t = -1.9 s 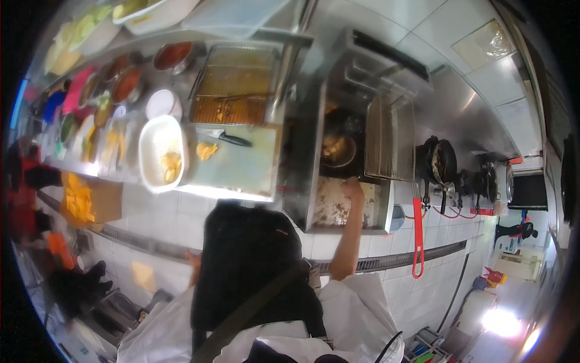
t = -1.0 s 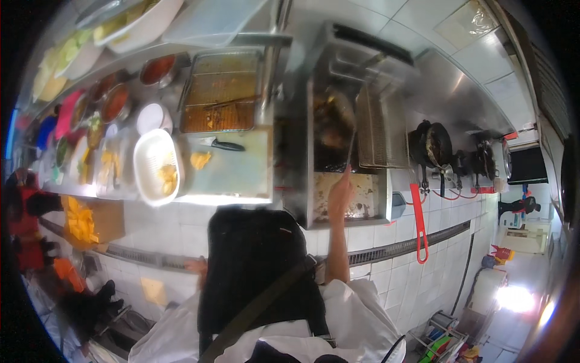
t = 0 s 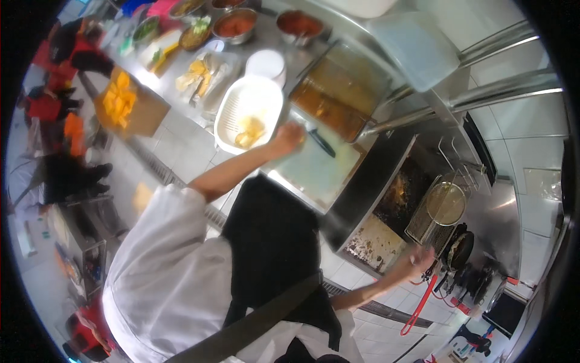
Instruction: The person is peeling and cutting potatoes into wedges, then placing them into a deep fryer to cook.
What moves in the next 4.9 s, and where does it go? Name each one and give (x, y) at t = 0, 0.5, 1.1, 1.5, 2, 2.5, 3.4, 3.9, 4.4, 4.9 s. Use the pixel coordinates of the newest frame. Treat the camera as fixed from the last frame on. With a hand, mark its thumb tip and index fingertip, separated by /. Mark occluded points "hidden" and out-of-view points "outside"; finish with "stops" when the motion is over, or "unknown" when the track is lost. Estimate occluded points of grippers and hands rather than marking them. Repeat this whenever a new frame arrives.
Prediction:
yellow food pieces: (297, 138) (314, 156) (297, 163) (281, 151) (211, 137) (205, 98) (253, 103) (258, 115) (273, 141) (257, 159)
left hand: (296, 140)/(302, 128) (308, 156)/(318, 140) (292, 164)/(297, 155) (266, 154)/(269, 141) (185, 132)/(185, 119) (171, 92)/(176, 87) (203, 86)/(214, 80) (199, 93)/(208, 89) (166, 196)/(167, 190) (188, 184)/(186, 179)
right hand: (418, 242)/(427, 242) (315, 148)/(319, 136) (295, 158)/(295, 148) (271, 157)/(270, 143) (200, 79)/(203, 72) (193, 54)/(199, 56) (206, 88)/(214, 70) (222, 92)/(227, 86) (258, 112)/(246, 108) (228, 138)/(227, 136)

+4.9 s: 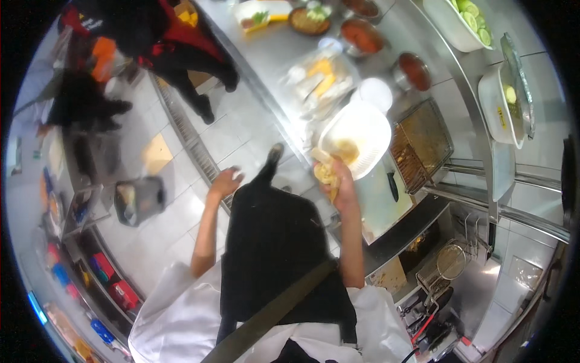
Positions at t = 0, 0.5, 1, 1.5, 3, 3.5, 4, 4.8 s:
yellow food pieces: (325, 173) (310, 222) (311, 234) (315, 234) (346, 250) (336, 238) (324, 218) (283, 180)
left hand: (242, 173)/(238, 166) (300, 217)/(299, 211) (301, 223)/(300, 216) (305, 227)/(307, 221) (343, 240)/(344, 236) (329, 237)/(331, 230) (313, 218)/(315, 209) (268, 177)/(276, 159)
right hand: (337, 157)/(329, 151) (306, 216)/(307, 203) (312, 228)/(305, 218) (315, 227)/(312, 219) (347, 248)/(357, 223) (334, 237)/(342, 214) (318, 211)/(318, 204) (281, 179)/(282, 164)

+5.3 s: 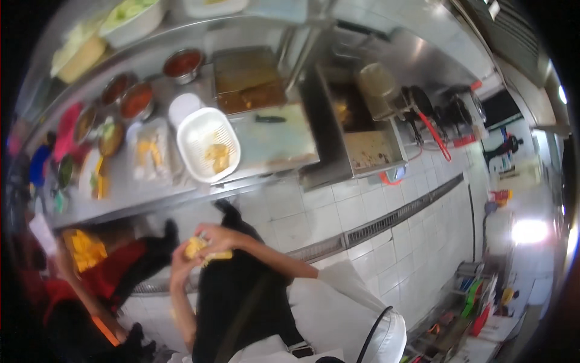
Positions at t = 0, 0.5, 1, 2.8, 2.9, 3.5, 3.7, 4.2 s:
yellow food pieces: (197, 248) (209, 245) (199, 248) (201, 236) (201, 235) (202, 232) stops
left hand: (202, 256)/(196, 240) (211, 242)/(210, 232) (198, 243)/(196, 235) (206, 236)/(202, 228) (206, 236)/(202, 228) (206, 235)/(200, 219) (201, 234)/(197, 219) (195, 226)/(196, 216)
right hand: (201, 252)/(196, 232) (219, 243)/(209, 235) (205, 244)/(202, 236) (204, 228)/(200, 227) (205, 228)/(200, 228) (207, 221)/(200, 219) (203, 218)/(199, 216) (206, 214)/(200, 212)

